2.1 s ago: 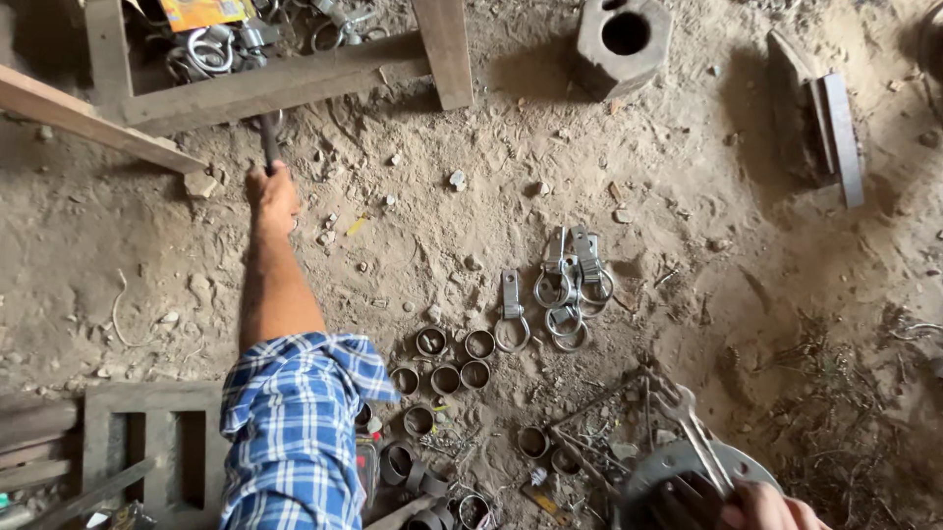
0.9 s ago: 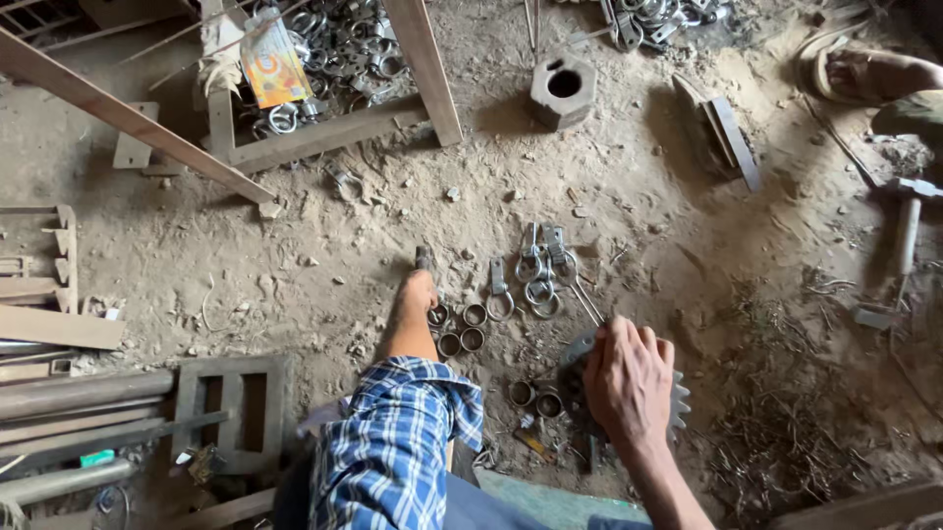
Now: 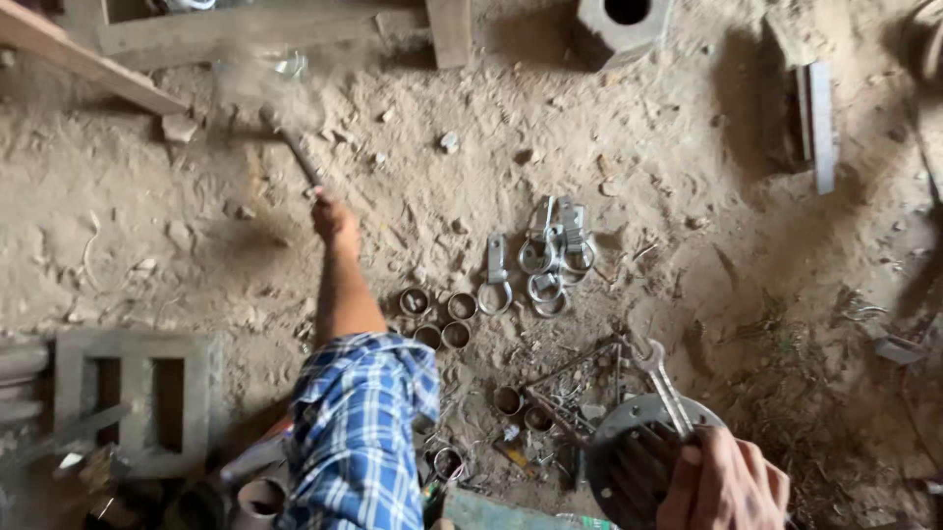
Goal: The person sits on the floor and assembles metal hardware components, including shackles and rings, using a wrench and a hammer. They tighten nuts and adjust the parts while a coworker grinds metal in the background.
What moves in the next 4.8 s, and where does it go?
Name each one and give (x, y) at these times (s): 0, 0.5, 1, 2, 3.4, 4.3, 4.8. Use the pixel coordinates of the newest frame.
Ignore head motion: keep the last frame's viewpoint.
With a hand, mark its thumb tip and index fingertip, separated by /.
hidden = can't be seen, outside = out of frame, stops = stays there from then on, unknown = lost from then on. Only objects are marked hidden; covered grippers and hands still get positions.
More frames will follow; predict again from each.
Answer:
hammer with dark metal handle: (298, 156) (286, 142) (261, 91) (404, 375) (315, 196) (299, 153) (310, 185)
open-ended steel wrench: (670, 400) (685, 410) (709, 449) (697, 452) (718, 375) (731, 450) hidden
steel ring shackle with flat strap: (287, 63) (287, 63) (287, 63) (287, 63) (287, 63) (287, 63) (309, 149)
left hand: (317, 187)/(343, 203) (304, 170)/(338, 182) (263, 109)/(293, 135) (393, 318)/(381, 330) (327, 212)/(322, 246) (299, 177)/(321, 209) (323, 213)/(329, 240)
right hand: (693, 445)/(700, 426) (708, 451)/(708, 430) (728, 460)/(730, 455) (717, 506)/(725, 506) (747, 428)/(757, 421) (752, 456)/(763, 447) unknown

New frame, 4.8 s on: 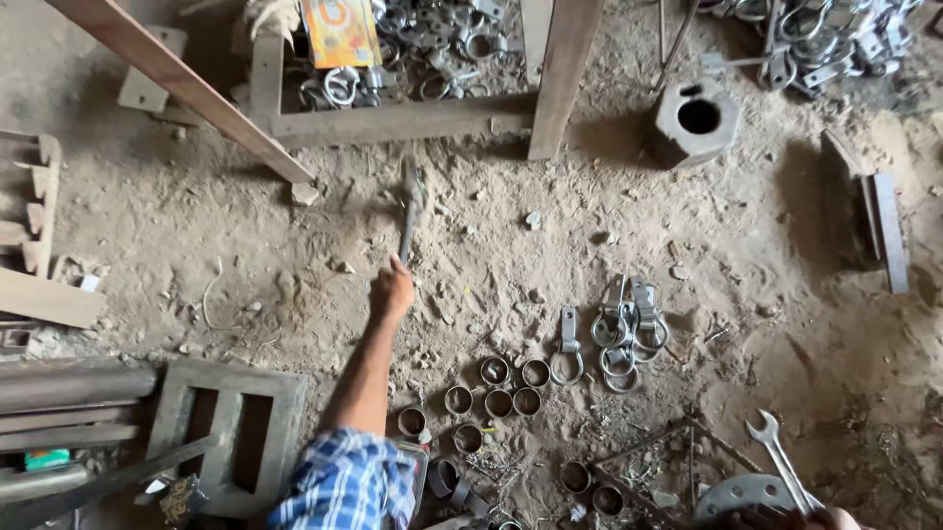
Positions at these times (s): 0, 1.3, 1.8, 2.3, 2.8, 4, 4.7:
hammer with dark metal handle: (408, 224) (482, 505) (493, 475) (493, 475) (493, 475) hidden hidden
open-ended steel wrench: hidden (783, 507) (773, 497) (742, 476) outside outside outside
steel ring shackle with flat strap: (414, 194) (462, 279) (459, 274) (487, 281) outside outside outside
left hand: (397, 251)/(396, 276) (473, 427)/(454, 424) (463, 286)/(445, 282) (485, 274)/(480, 273) (685, 529)/(677, 527) (648, 458)/(665, 462) (649, 465)/(658, 464)

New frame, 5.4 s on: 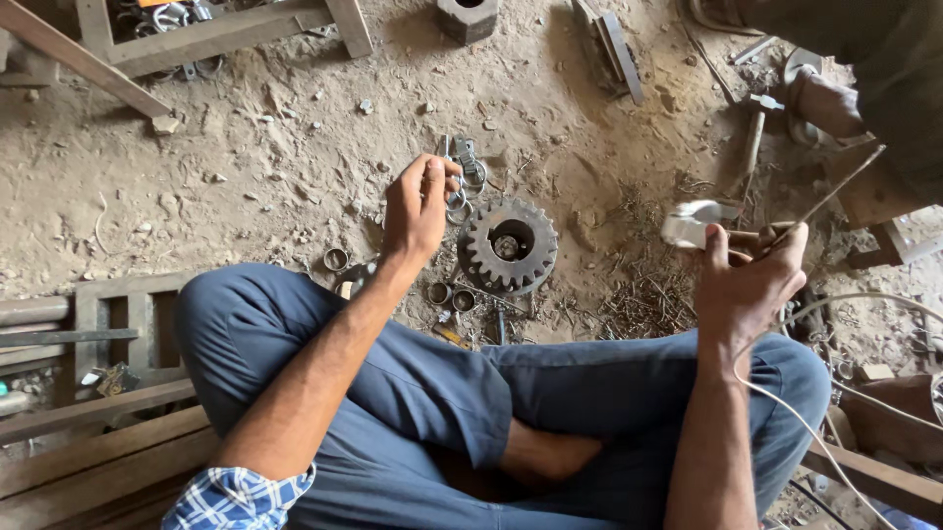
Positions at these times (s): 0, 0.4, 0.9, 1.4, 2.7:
open-ended steel wrench: (828, 196) (703, 186) (724, 181) (724, 180) (673, 184)
steel ring shackle with flat strap: (695, 225) (575, 252) (655, 233) (621, 236) (608, 230)
left hand: (439, 161)/(458, 174) (422, 158)/(438, 166) (421, 162)/(436, 172) (423, 162)/(435, 168) (431, 167)/(434, 162)
right hand: (710, 221)/(745, 224) (619, 242)/(661, 240) (668, 223)/(694, 228) (653, 221)/(684, 226) (638, 224)/(655, 233)

